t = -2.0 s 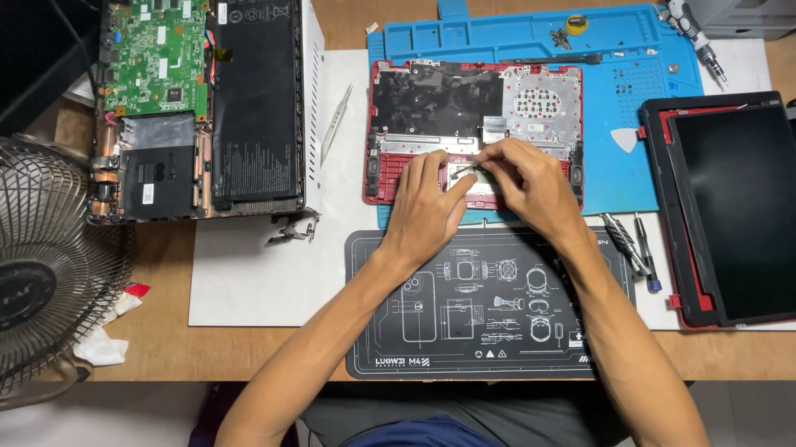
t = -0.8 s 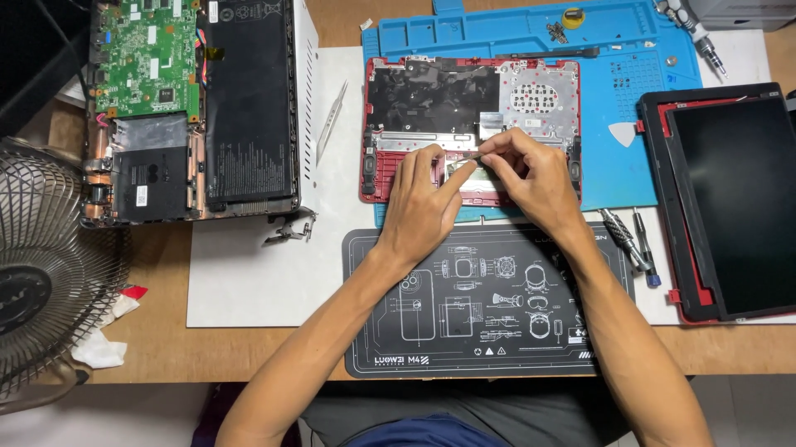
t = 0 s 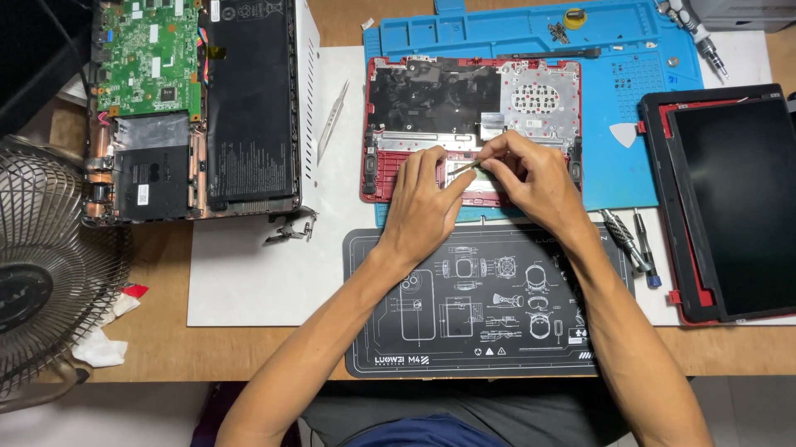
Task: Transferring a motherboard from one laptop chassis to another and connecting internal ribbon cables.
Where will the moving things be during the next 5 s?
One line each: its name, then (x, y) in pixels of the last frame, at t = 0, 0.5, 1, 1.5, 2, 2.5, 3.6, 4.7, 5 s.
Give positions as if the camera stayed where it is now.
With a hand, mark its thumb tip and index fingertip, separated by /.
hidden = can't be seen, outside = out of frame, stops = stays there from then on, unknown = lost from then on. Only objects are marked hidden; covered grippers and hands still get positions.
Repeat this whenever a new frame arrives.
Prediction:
right hand: (486, 164)/(481, 158) (484, 164)/(483, 153) (482, 162)/(481, 151) (479, 162)/(478, 153) (479, 163)/(477, 154) (606, 95)/(602, 96) (672, 68)/(691, 83) (678, 77)/(673, 84) (600, 114)/(602, 124)

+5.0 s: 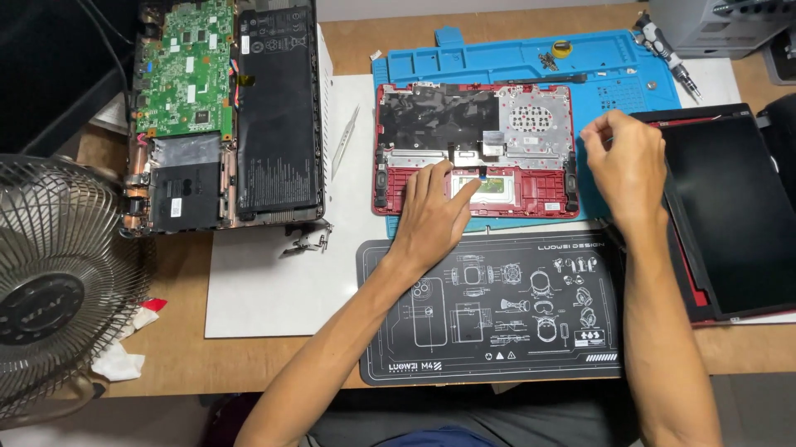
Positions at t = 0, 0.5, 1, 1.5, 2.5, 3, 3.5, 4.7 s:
right hand: (591, 132)/(593, 141) (588, 144)/(591, 142) (554, 140)/(572, 150) (508, 169)/(518, 174) (512, 171)/(522, 176) (499, 178)/(511, 181) (493, 180)/(502, 184) (494, 181)/(503, 185)

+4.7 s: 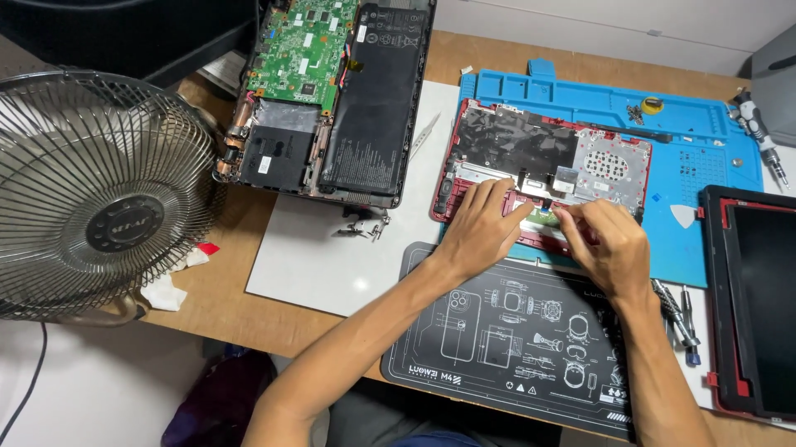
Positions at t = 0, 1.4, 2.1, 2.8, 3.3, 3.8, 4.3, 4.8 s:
right hand: (560, 215)/(568, 221) (566, 211)/(570, 219) (567, 212)/(570, 219) (575, 210)/(577, 219) (578, 210)/(582, 218) (580, 209)/(584, 219) (571, 211)/(575, 220) (573, 211)/(578, 218)

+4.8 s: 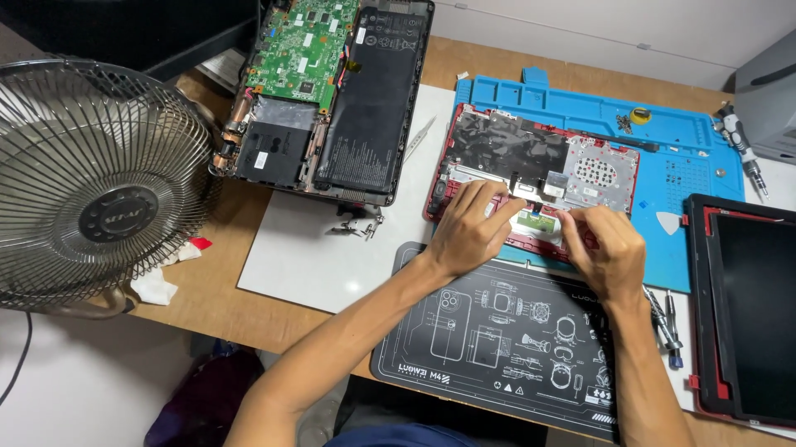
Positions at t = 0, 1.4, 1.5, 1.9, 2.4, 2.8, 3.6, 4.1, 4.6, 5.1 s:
black laptop bottom chassis with battery: (330, 89) (330, 89) (330, 89) (330, 89) (275, 108) (273, 106) (278, 102) (304, 108) (324, 134) (338, 144)
green motherboard: (302, 43) (302, 43) (302, 43) (302, 43) (302, 43) (258, 51) (264, 52) (267, 61) (300, 82) (313, 85)
left hand: (501, 209)/(521, 203) (489, 217)/(509, 219) (465, 219)/(485, 215) (300, 195)/(311, 169) (270, 181)/(253, 156) (273, 181)/(255, 155) (273, 187)/(229, 185) (296, 192)/(284, 163) (302, 209)/(297, 198) (352, 231)/(332, 220)
right hand: (562, 214)/(567, 222) (558, 212)/(564, 222) (557, 214)/(561, 223) (472, 184)/(478, 196) (348, 55)/(351, 53) (328, 25)/(331, 35) (337, 29)/(334, 32) (337, 34)/(333, 40) (370, 60)/(363, 62) (385, 71)/(377, 72)

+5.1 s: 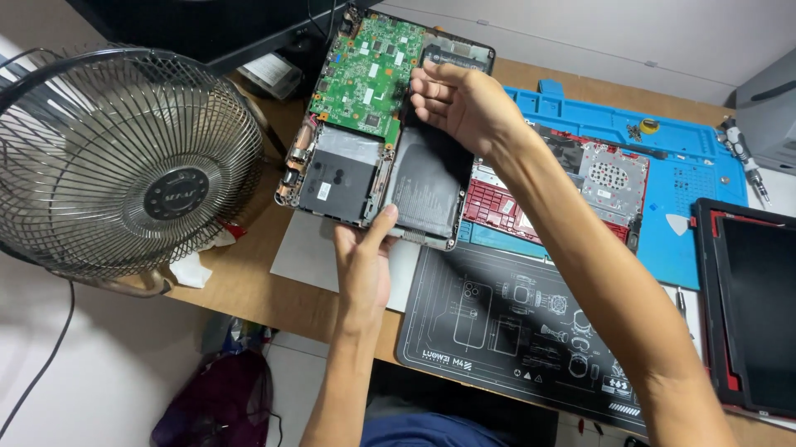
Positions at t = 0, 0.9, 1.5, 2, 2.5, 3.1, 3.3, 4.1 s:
black laptop bottom chassis with battery: (388, 129) (502, 205) (507, 240) (494, 238) (463, 258) (488, 240) (490, 243) (430, 147)
green motherboard: (371, 76) (508, 159) (525, 191) (582, 187) (637, 169) (622, 172) stops
left hand: (392, 212)/(370, 204) (471, 308)/(470, 290) (472, 325)/(461, 289) (457, 326)/(442, 289) (416, 339)/(397, 295) (439, 323)/(429, 283) (444, 325)/(433, 287) (401, 250)/(377, 217)
right hand: (426, 69)/(418, 70) (547, 188)/(533, 177) (545, 214)/(546, 212) (606, 206)/(600, 205) (646, 191)/(650, 202) (663, 212)/(635, 202) (654, 222)/(649, 201) (592, 238)/(594, 229)

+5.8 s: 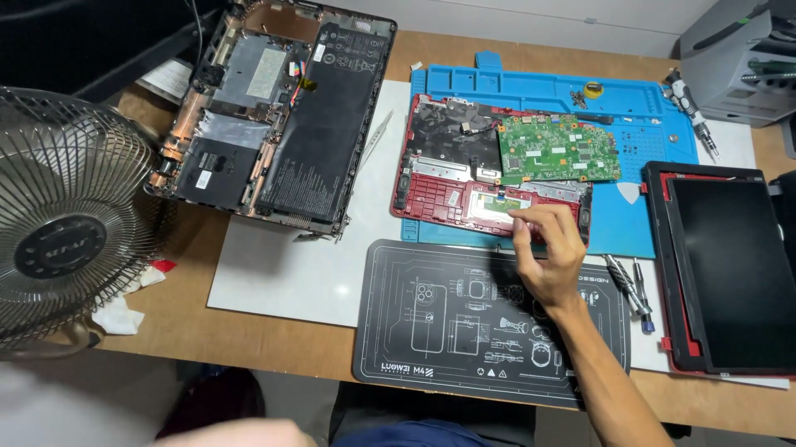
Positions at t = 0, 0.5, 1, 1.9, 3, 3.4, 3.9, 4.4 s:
green motherboard: (557, 148) (550, 146) (554, 151) (555, 102) (547, 81) (522, 98) (494, 106) (484, 109)
right hand: (522, 218)/(518, 212) (610, 132)/(612, 127) (599, 130)/(616, 130) (580, 80)/(556, 64) (607, 88)/(613, 80) (582, 99)/(587, 93) (549, 102)/(556, 97) (539, 93)/(552, 75)

